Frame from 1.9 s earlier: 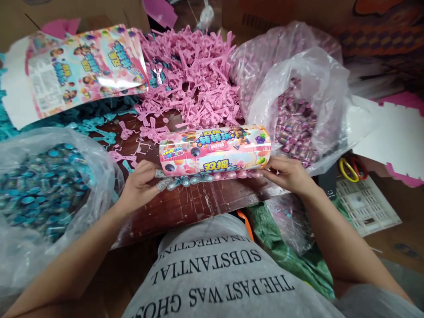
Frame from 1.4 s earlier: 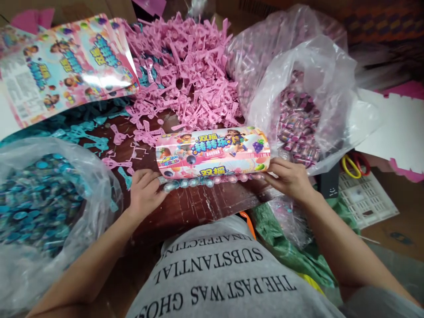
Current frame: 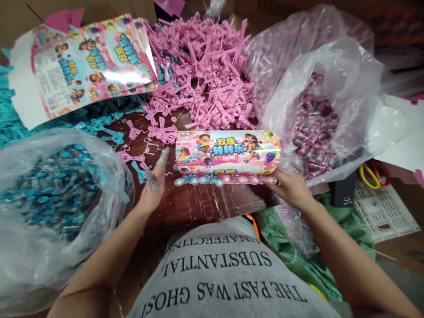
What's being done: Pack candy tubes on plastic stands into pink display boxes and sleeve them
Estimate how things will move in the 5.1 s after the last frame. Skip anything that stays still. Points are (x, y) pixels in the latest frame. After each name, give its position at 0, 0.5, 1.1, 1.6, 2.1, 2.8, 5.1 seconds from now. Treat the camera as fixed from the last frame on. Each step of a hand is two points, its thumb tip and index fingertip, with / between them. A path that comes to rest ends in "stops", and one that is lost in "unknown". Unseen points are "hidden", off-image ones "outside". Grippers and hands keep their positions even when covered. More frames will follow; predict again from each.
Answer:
colorful filled candy display box: (227, 155) (216, 158) stops
right hand: (266, 179)/(264, 175) (289, 156)/(281, 141) (356, 106)/(415, 59) (387, 102)/(416, 102) (373, 70)/(374, 76) unknown

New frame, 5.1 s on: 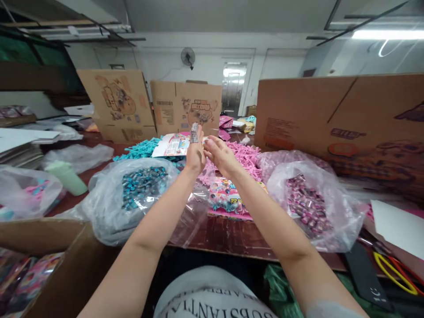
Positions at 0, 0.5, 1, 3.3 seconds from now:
colorful filled candy display box: (231, 197) (231, 197) (231, 197) (233, 224)
clear plastic sleeve: (192, 203) (189, 203) (194, 188) (234, 289)
left hand: (199, 126)/(205, 119) (182, 228)/(184, 217) (195, 190)/(175, 163) (198, 265)/(189, 267)
right hand: (207, 135)/(206, 134) (211, 195)/(208, 194) (192, 161)/(196, 164) (278, 280)/(271, 273)

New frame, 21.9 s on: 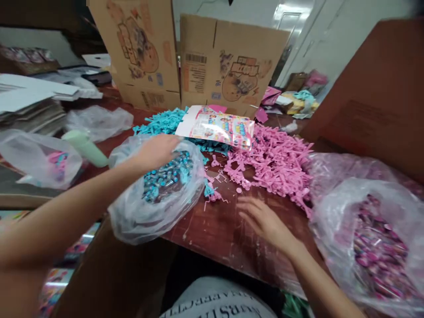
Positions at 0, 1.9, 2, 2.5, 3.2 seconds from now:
white and pink folding box blank: hidden (335, 207) (324, 215) (282, 245) (288, 237)
right hand: (241, 212)/(235, 207) (397, 172)/(405, 185) unknown

